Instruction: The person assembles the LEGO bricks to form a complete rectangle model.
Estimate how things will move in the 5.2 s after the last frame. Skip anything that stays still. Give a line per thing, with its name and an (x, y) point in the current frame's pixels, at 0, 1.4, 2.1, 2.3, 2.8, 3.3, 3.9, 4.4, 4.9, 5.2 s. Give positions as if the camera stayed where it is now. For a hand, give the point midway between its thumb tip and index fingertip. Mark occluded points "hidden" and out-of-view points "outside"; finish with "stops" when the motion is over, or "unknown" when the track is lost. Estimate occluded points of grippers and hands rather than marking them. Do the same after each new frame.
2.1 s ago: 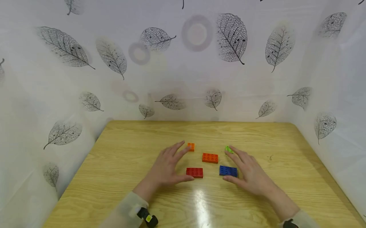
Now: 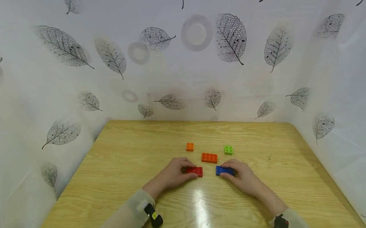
long blue LEGO brick: (225, 171) (216, 170) stops
long orange LEGO brick: (209, 158) (209, 158) (209, 158) (209, 158) (209, 157) (209, 157) (210, 162) (209, 166) stops
right hand: (220, 172) (211, 172) (211, 166) (210, 162) (208, 158) (207, 158) (207, 164) (207, 169) stops

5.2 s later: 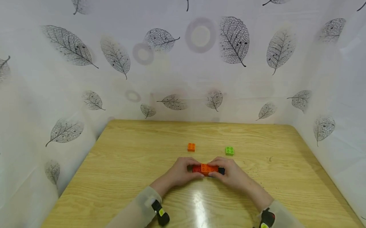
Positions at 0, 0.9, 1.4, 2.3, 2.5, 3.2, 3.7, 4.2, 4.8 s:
small green LEGO brick: (229, 151) (229, 151) (229, 151) (229, 151) (229, 151) (229, 151) (230, 150) (231, 150) (228, 159)
right hand: (207, 171) (211, 170) (210, 170) (211, 171) (213, 167) (224, 149) (226, 150) (227, 151) (223, 160)

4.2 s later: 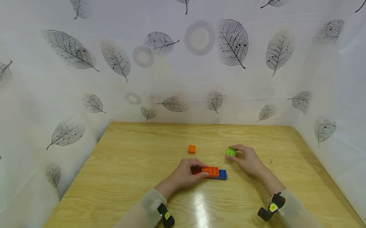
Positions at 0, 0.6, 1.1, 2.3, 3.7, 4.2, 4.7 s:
small green LEGO brick: (231, 152) (228, 161) (223, 169) stops
left hand: (209, 172) (208, 172) (208, 172) (208, 171) (201, 152) (195, 147) (195, 150)
right hand: (228, 153) (223, 162) (219, 171) stops

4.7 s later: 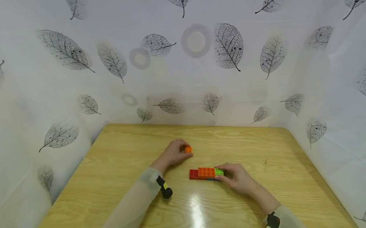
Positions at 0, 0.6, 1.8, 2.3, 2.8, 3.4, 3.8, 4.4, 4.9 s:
small orange LEGO brick: (188, 150) (188, 150) (192, 165) (194, 171) (194, 171) (194, 172) (195, 169) stops
left hand: (191, 151) (191, 152) (196, 167) (198, 172) (199, 173) (199, 173) (199, 170) (199, 165) (199, 170)

